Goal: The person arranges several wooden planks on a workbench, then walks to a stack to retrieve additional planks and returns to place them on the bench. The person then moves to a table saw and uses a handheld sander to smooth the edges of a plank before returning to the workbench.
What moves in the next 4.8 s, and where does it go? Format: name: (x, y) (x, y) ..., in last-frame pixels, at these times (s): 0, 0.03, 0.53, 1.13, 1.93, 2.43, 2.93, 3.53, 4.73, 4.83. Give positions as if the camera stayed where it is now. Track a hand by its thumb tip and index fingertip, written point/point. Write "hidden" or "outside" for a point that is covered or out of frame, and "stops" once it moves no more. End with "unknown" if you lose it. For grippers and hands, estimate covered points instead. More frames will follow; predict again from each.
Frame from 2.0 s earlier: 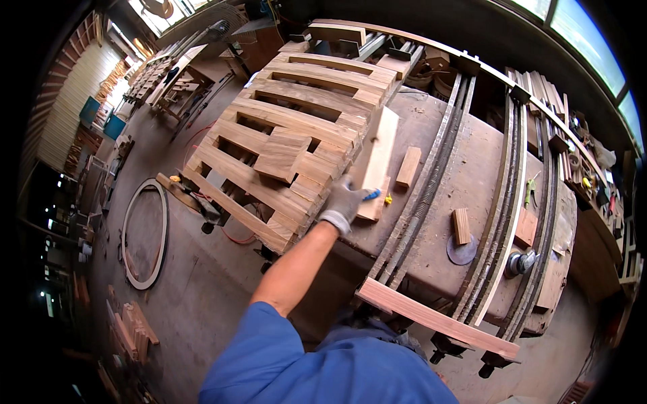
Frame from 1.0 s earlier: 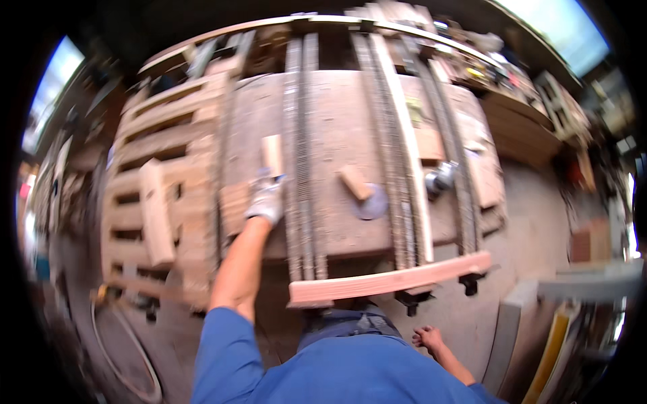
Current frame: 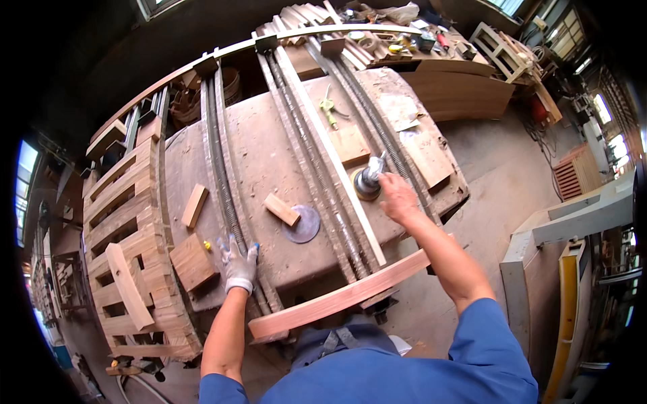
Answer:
handheld pneumatic disc sander: (369, 179) (369, 180) (369, 184) (416, 203) (454, 357) outside (419, 396) (464, 379) hidden hidden
left hand: (252, 247)/(227, 235) (255, 247)/(229, 236) (254, 248)/(229, 239) (252, 247)/(227, 239) (248, 234)/(227, 229) (445, 328)/(459, 316) (400, 367)/(407, 358) (420, 367)/(422, 356) (499, 247)/(495, 239) (507, 240)/(503, 232)
right hand: (385, 198)/(382, 177) (382, 191)/(378, 171) (374, 178)/(371, 170) (436, 187)/(406, 183) (466, 354)/(457, 349) outside (417, 397)/(419, 399) (462, 380)/(464, 379) (497, 308)/(498, 312) (502, 296)/(504, 300)

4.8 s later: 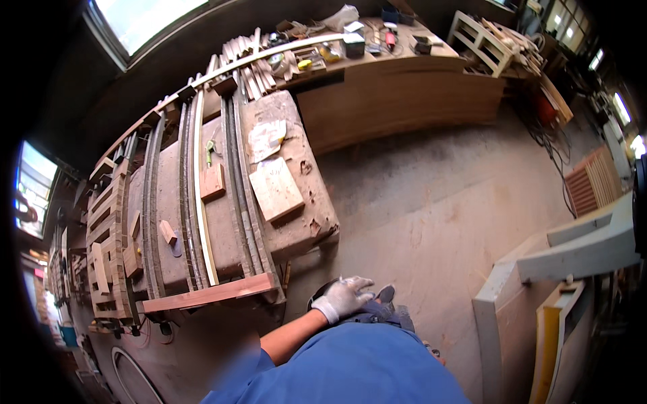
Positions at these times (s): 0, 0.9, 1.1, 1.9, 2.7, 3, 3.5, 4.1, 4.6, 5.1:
handheld pneumatic disc sander: hidden hidden (453, 198) (363, 57) (358, 55) (358, 52) (358, 52) hidden hidden hidden
left hand: (371, 295)/(371, 282) (386, 165)/(380, 160) (363, 150)/(358, 147) (351, 137)/(342, 140) (366, 132)/(358, 140) (368, 148)/(364, 154) (405, 234)/(404, 239) (406, 206)/(404, 206) (411, 192)/(417, 189) (431, 205)/(431, 206)
right hand: (425, 352)/(435, 356) (459, 241)/(473, 247) (452, 202)/(465, 205) (363, 60)/(372, 57) (358, 61)/(364, 53) (372, 79)/(372, 72) (359, 132)/(363, 129) (337, 129)/(341, 130) (337, 132)/(340, 130) (346, 162)/(343, 163)

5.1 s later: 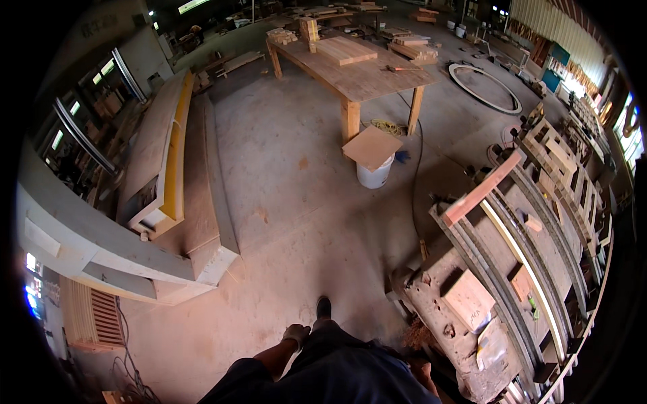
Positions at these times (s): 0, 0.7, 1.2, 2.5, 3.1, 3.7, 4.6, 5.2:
left hand: (307, 333)/(306, 334) (277, 294)/(275, 293) (316, 213)/(315, 219) (396, 146)/(402, 146) (409, 158)/(412, 157) (411, 169)/(414, 171) (429, 141)/(434, 135) (415, 155)/(420, 153)
right hand: (406, 362)/(407, 361) (369, 263)/(373, 266) (386, 192)/(387, 195) (402, 143)/(400, 146) (407, 164)/(405, 167) (412, 169)/(413, 174) (435, 145)/(437, 147) (418, 161)/(422, 162)

